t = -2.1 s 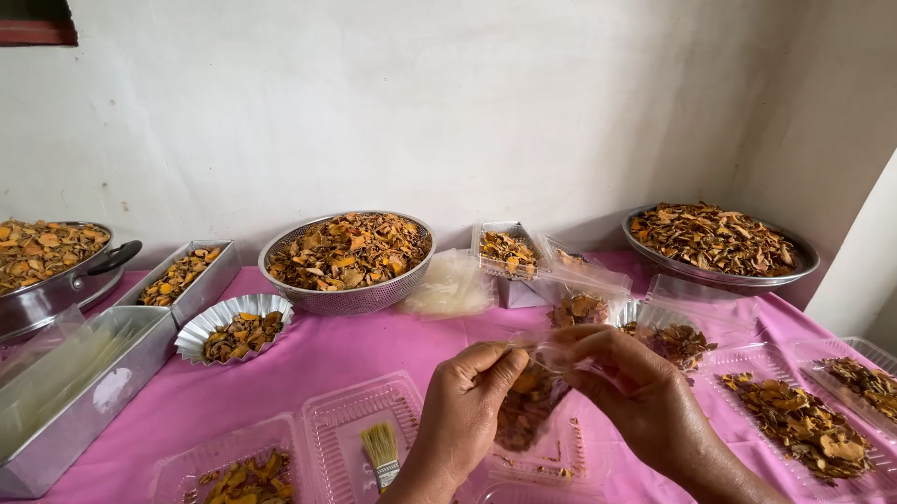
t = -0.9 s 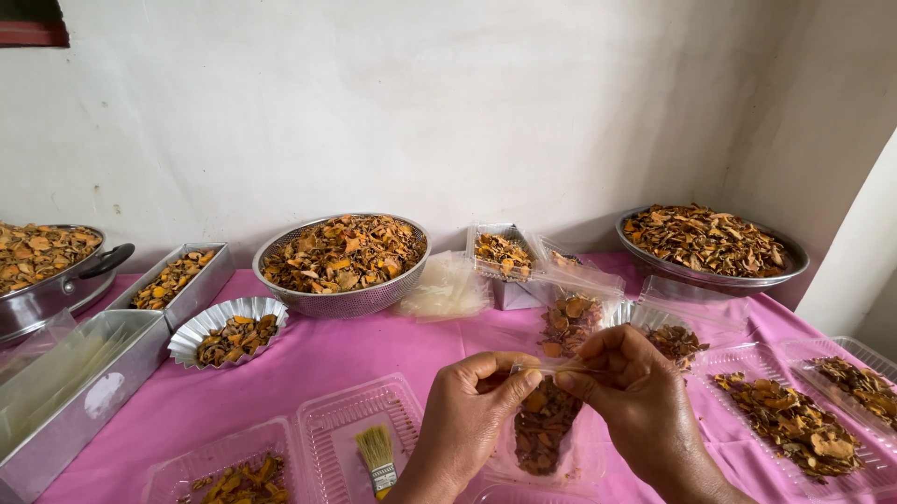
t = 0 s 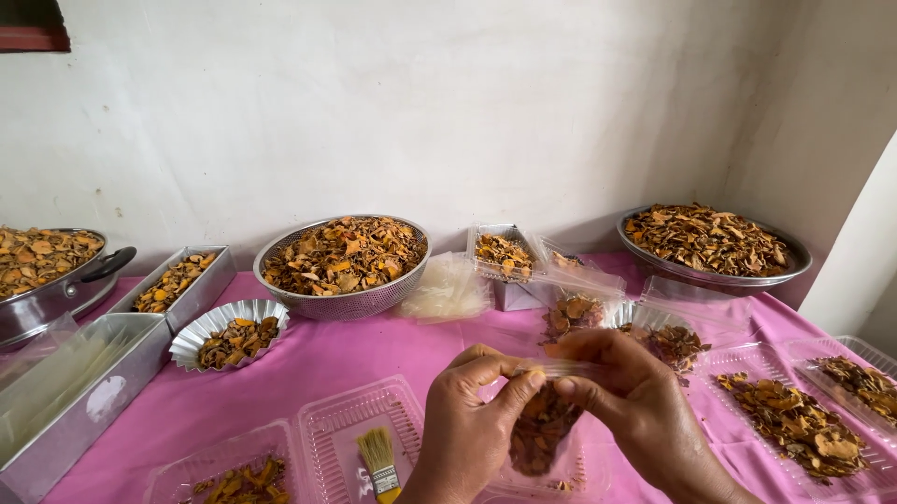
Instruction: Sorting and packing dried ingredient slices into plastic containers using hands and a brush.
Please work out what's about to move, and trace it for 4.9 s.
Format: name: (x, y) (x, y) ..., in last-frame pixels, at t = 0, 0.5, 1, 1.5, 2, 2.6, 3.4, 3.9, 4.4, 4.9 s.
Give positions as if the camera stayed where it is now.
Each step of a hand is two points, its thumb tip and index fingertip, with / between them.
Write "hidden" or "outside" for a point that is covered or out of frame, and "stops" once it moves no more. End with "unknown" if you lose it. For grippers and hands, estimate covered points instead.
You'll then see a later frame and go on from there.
small clear zip bag of dried slices: (542, 420) (552, 428) (545, 408) (519, 391) (524, 400) (528, 407) (542, 420) (550, 428) stops
left hand: (537, 375)/(535, 374) (531, 369)/(530, 365) (526, 366)/(533, 354) (499, 352)/(502, 343) (510, 356)/(512, 354) (517, 360)/(519, 365) (531, 372)/(533, 367) (549, 390)/(557, 380) (550, 389)/(560, 379) (534, 372)/(539, 373)
right hand: (559, 384)/(558, 357) (565, 374)/(557, 390) (569, 368)/(554, 360) (573, 360)/(568, 356) (569, 361)/(569, 368) (563, 370)/(557, 376) (568, 373)/(577, 389) (571, 382)/(575, 398) (568, 387)/(569, 397) (574, 379)/(578, 392)

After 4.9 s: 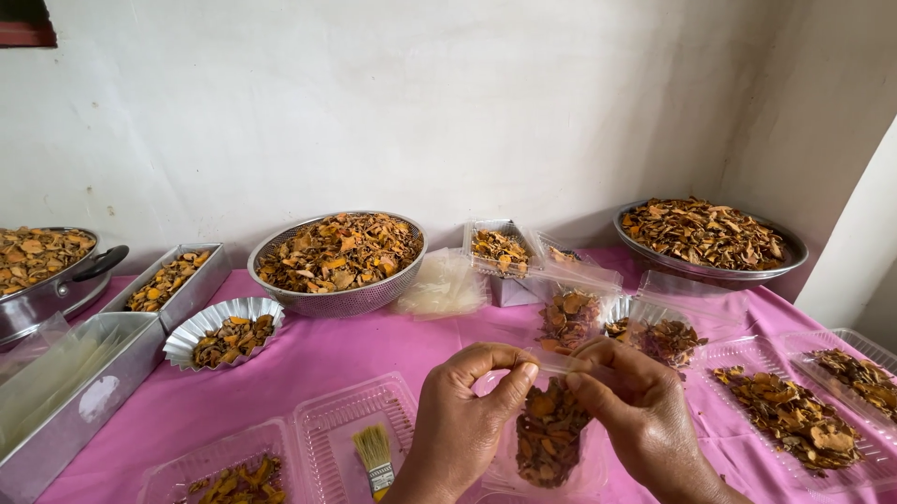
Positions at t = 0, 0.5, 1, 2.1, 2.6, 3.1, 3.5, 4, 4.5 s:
small clear zip bag of dried slices: (549, 424) (546, 400) (516, 369) (539, 338) (525, 258) (496, 303) (498, 320) stops
left hand: (531, 369)/(536, 369) (515, 361)/(522, 354) (468, 334)/(470, 321) (511, 379)/(512, 347) (428, 318)/(442, 288) (417, 323)/(382, 289) (430, 331)/(397, 284) (443, 332)/(421, 280) (282, 396)/(325, 339)
right hand: (571, 375)/(575, 388) (578, 366)/(564, 361) (547, 380)/(532, 375) (576, 324)/(561, 325) (569, 247)/(554, 246) (517, 289)/(518, 311) (513, 307)/(519, 280) outside/(518, 482) outside

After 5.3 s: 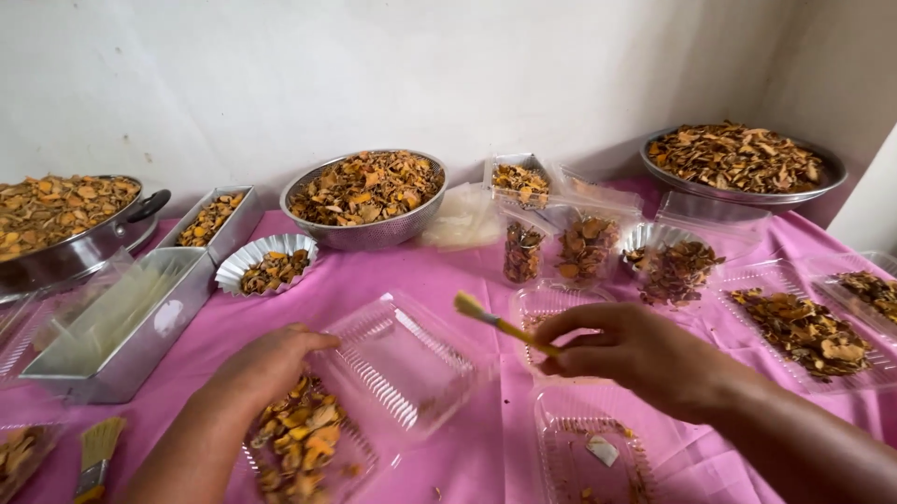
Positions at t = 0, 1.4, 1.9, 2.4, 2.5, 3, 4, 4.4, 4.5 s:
yellow-handled brush: (521, 335) (532, 449) (526, 471) (518, 498) (532, 479) (587, 407) (652, 404) (639, 419) (628, 424)
clear clamshell container with dried slices: (353, 396) (299, 387) stops
left hand: (322, 351)/(336, 343) (369, 412)/(373, 376) (316, 424)/(377, 379) (358, 385)/(382, 360) (361, 393)/(378, 364) (316, 399)/(378, 362) (313, 414)/(355, 351) stops
right hand: (556, 361)/(534, 346) (600, 501)/(564, 461) unknown

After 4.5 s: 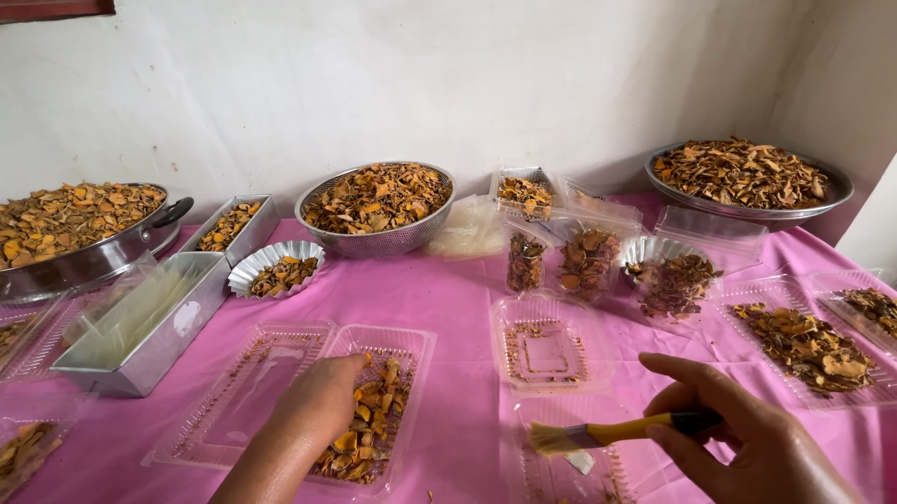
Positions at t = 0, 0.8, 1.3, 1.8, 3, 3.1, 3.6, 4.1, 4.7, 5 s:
yellow-handled brush: (624, 431) (616, 422) (622, 322) (614, 265) (622, 276) (622, 276) (606, 286) (605, 289) (591, 298) (644, 253)
small brown dried slice: hidden hidden (455, 334) (496, 320) hidden hidden hidden hidden hidden hidden
orange dried slice: hidden hidden hidden hidden hidden hidden hidden (424, 330) (492, 343) (534, 368)
left hand: (325, 409)/(363, 354) (362, 402)/(351, 372) (452, 343)/(448, 310) (500, 330)/(492, 293) (530, 403)/(559, 384) (491, 373)/(520, 371) (358, 412)/(351, 410) (426, 337)/(409, 297) (487, 342)/(474, 311) (530, 370)/(529, 339)
right hand: (658, 439)/(642, 361) (637, 427)/(598, 424) (636, 318)/(615, 311) (636, 257)/(618, 259) (643, 257)/(639, 261) (641, 258)/(636, 261) (622, 268)/(622, 274) (623, 268)/(620, 274) (602, 301)/(594, 295) (662, 246)/(653, 252)

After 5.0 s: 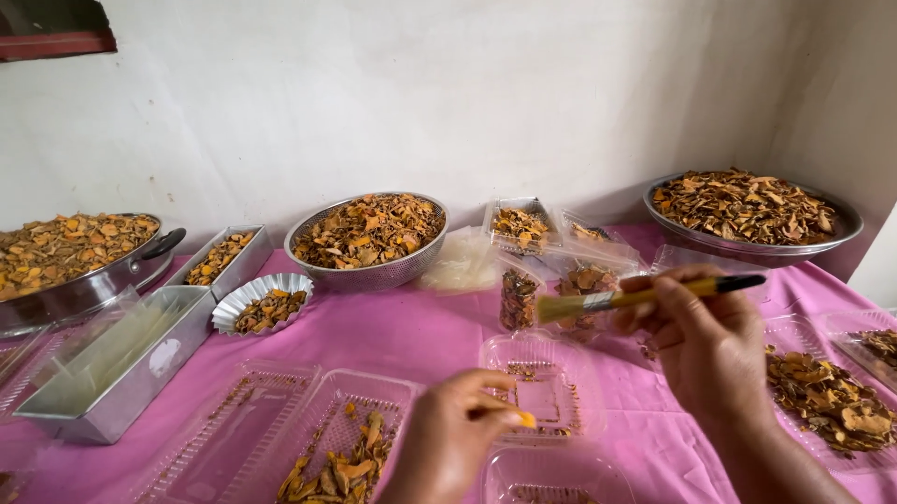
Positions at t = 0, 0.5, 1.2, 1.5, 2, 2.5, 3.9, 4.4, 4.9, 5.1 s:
yellow-handled brush: (638, 297) (624, 310) (610, 318) (605, 322) (593, 330) (581, 353) (597, 331) (599, 332) (594, 335) (593, 336)
orange dried slice: (524, 419) (571, 499) stops
thin orange dried slice: hidden hidden hidden (386, 418) (472, 369) (492, 393) hidden hidden hidden hidden
left hand: (520, 421)/(519, 385) (434, 469)/(487, 440) (337, 449)/(345, 444) (370, 424)/(372, 447) (465, 384)/(473, 381) (468, 405)/(483, 390) (346, 445)/(364, 471) (288, 464)/(361, 402) (316, 434)/(346, 377) (362, 465)/(374, 431)
right hand: (657, 289)/(647, 296) (637, 293)/(632, 298) (619, 299)/(614, 308) (621, 305)/(614, 313) (612, 332)/(603, 330) (604, 324)/(602, 329) (605, 309)/(596, 317) stops

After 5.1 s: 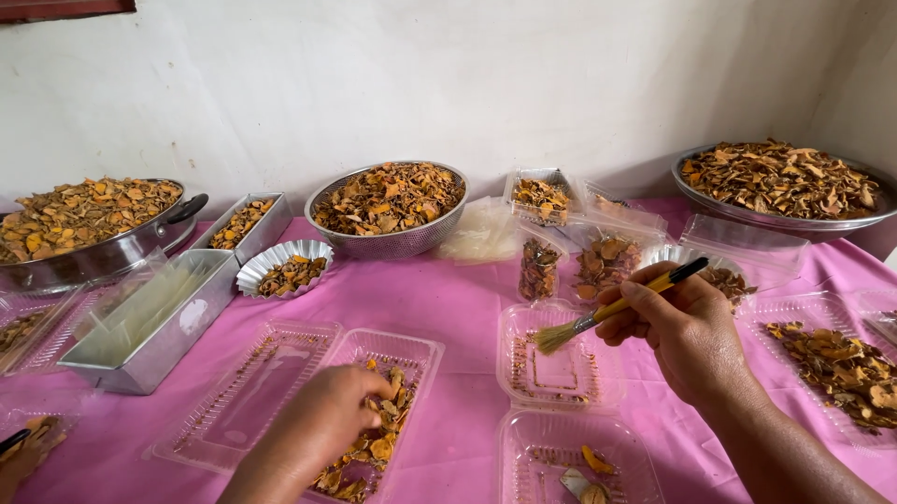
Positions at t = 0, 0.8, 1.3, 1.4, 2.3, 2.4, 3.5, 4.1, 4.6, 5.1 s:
yellow-handled brush: (617, 307) (561, 369) (610, 303) (616, 305) (593, 379) (597, 386) (530, 388) (529, 379) (532, 373) (543, 369)
small clear clamshell container with crumbs: (562, 410) (562, 410) (562, 410) (562, 410) (562, 410) (562, 410) (532, 404) stops
brown dried slice: hidden (460, 380) (515, 389) (550, 423) hidden hidden hidden hidden hidden hidden
left hand: (382, 424)/(393, 393) (461, 377)/(465, 372) (511, 401)/(517, 393) (542, 429)/(548, 427) (342, 426)/(389, 406) (339, 448)/(380, 430) (370, 414)/(413, 384) (400, 385)/(407, 361) (367, 396)/(394, 380) (382, 376)/(383, 357)
right hand: (626, 285)/(622, 293) (576, 374)/(566, 357) (611, 301)/(604, 303) (618, 300)/(609, 301) (591, 373)/(581, 378) (600, 375)/(587, 375) (546, 444)/(545, 435) (553, 425)/(538, 423) (553, 408)/(531, 412) (550, 392)/(529, 393)

